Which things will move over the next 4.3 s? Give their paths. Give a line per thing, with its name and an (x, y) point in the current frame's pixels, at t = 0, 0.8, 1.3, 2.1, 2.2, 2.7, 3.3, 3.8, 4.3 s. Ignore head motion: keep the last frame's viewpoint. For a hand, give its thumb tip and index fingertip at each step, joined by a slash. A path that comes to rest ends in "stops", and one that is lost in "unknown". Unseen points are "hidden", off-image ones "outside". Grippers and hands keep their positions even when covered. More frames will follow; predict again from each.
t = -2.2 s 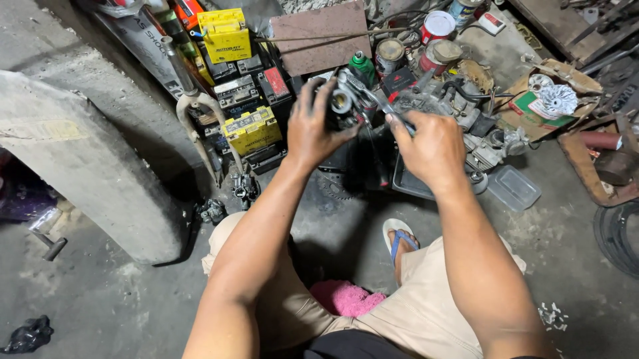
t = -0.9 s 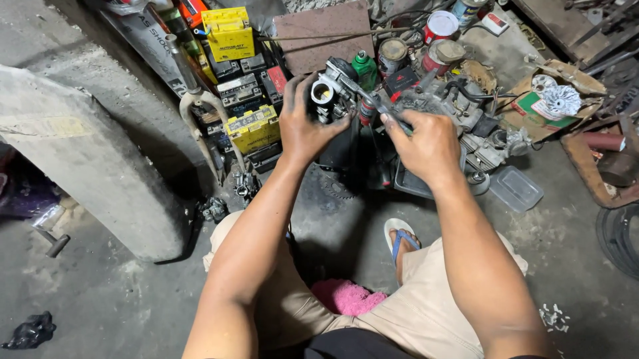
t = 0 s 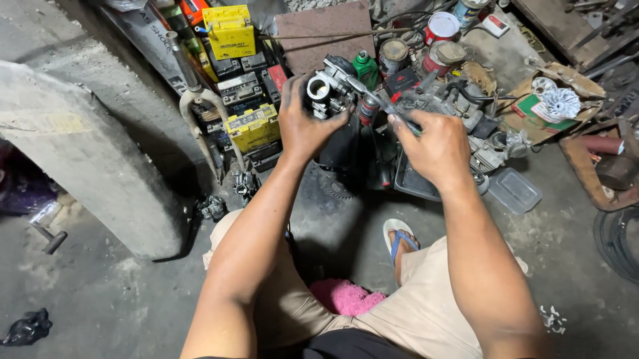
metal carburetor: (329, 90) (335, 93) (340, 97) (341, 97) (337, 95) stops
left hand: (350, 110)/(312, 78) (354, 117)/(319, 82) (361, 122)/(328, 83) (363, 123)/(330, 83) (358, 118)/(323, 80) stops

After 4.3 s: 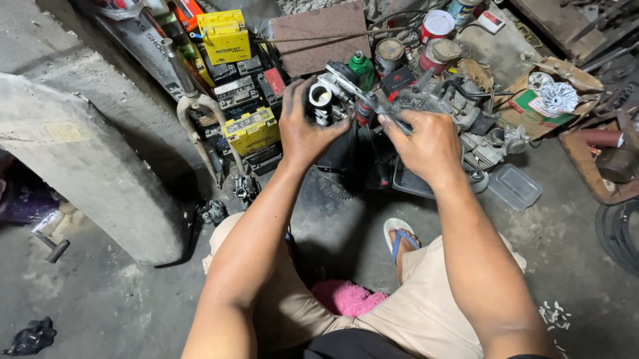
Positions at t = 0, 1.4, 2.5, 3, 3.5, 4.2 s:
metal carburetor: (329, 94) (331, 95) (324, 92) (328, 90) (316, 90) (322, 90)
green-handled wire brush: (370, 100) (369, 101) (375, 102) (390, 92) (379, 97) (383, 98)
left hand: (349, 116)/(312, 81) (352, 119)/(315, 83) (343, 108)/(307, 81) (330, 104)/(310, 83) (321, 104)/(298, 80) (342, 118)/(304, 73)
right hand: (386, 122)/(394, 126) (385, 123)/(391, 124) (389, 120)/(395, 121) (398, 105)/(397, 112) (392, 113)/(394, 118) (393, 114)/(398, 120)

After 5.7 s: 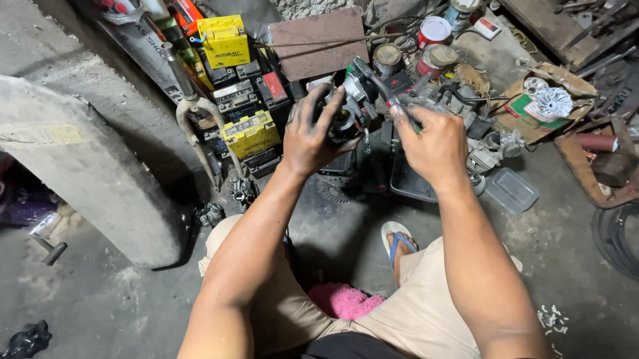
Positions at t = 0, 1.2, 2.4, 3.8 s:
metal carburetor: (346, 107) (337, 102) (314, 93) (321, 97)
left hand: (356, 132)/(343, 90) (350, 126)/(318, 86) (311, 110)/(294, 83) (311, 110)/(299, 88)
right hand: (398, 115)/(401, 122) (414, 102)/(419, 104) (417, 105)/(418, 123) (408, 96)/(412, 98)

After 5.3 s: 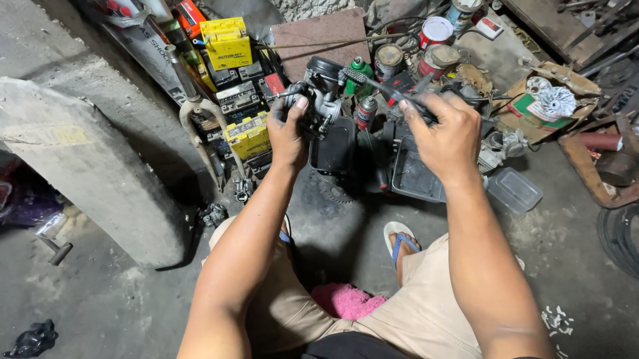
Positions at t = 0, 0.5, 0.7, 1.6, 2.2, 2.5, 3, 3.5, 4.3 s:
metal carburetor: (316, 96) (316, 94) (313, 94) (316, 96) (313, 93) (307, 96) (306, 94) (298, 93) (302, 90)
green-handled wire brush: (391, 93) (388, 91) (385, 90) (395, 85) (372, 103) (374, 103) (386, 113) (362, 142) (358, 137)
left hand: (304, 96)/(300, 100) (298, 95)/(303, 99) (296, 92)/(303, 96) (298, 95)/(302, 96) (291, 89)/(305, 91) (271, 87)/(307, 83) (266, 89)/(316, 88) (269, 90)/(299, 91) (299, 96)/(312, 95)
right hand: (406, 103)/(412, 101) (403, 103)/(405, 99) (401, 104)/(404, 101) (409, 100)/(414, 99) (387, 114)/(392, 109) (386, 111)/(388, 109) (388, 127)/(396, 119) (369, 161)/(364, 154) (366, 160)/(363, 148)

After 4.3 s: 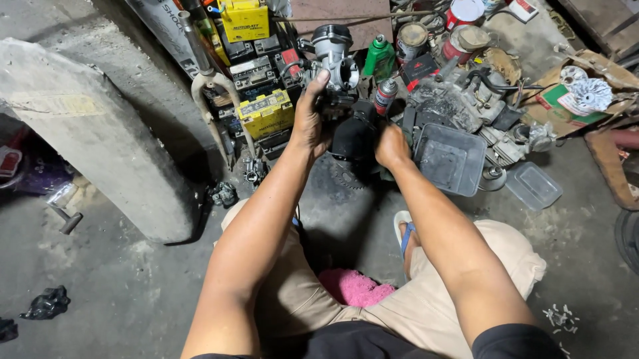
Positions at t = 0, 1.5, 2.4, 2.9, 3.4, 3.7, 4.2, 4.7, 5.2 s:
metal carburetor: (329, 68) (333, 68) (341, 70) (329, 65) (332, 67) (337, 64) (354, 63) (366, 64) (362, 67)
green-handled wire brush: (377, 122) (398, 76) (405, 79) (391, 90) (384, 89) (386, 83) (398, 78) (401, 79) (401, 86)
left hand: (325, 74)/(338, 73) (357, 89)/(319, 68) (353, 95)/(322, 69) (352, 88)/(312, 60) (363, 88)/(317, 60) (369, 85)/(319, 58) (382, 85)/(331, 53) (396, 89)/(340, 53) (387, 91)/(337, 61)
right hand: (384, 146)/(382, 133) (413, 83)/(415, 75) (420, 89)/(422, 84) (407, 100)/(418, 98) (401, 102)/(406, 94) (401, 95)/(402, 88) (413, 92)/(415, 83) (415, 96)/(416, 88) (416, 104)/(416, 95)

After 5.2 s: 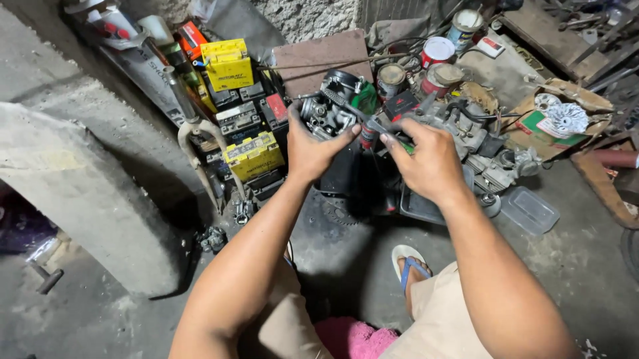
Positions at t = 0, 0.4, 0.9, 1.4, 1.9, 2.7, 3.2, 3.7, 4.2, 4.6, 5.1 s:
green-handled wire brush: (371, 123) (363, 124) (372, 130) (380, 123) (377, 123) (388, 123) (387, 124) (386, 116) (383, 121) stops
left hand: (357, 128)/(306, 103) (346, 131)/(292, 101) (355, 145)/(293, 93) (350, 146)/(293, 92) (348, 152)/(304, 88) (316, 145)/(320, 90) (344, 150)/(309, 86) (344, 151)/(313, 86) (344, 152)/(314, 87) (344, 151)/(312, 87) (340, 150)/(306, 87)
right hand: (389, 139)/(388, 130) (383, 146)/(382, 137) (385, 148)/(405, 158) (398, 139)/(398, 130) (389, 138)/(394, 129) (402, 140)/(407, 131) (401, 142)/(406, 133) (400, 137)/(402, 128) (398, 137)/(400, 127) (392, 140)/(396, 131) (400, 140)/(400, 136)

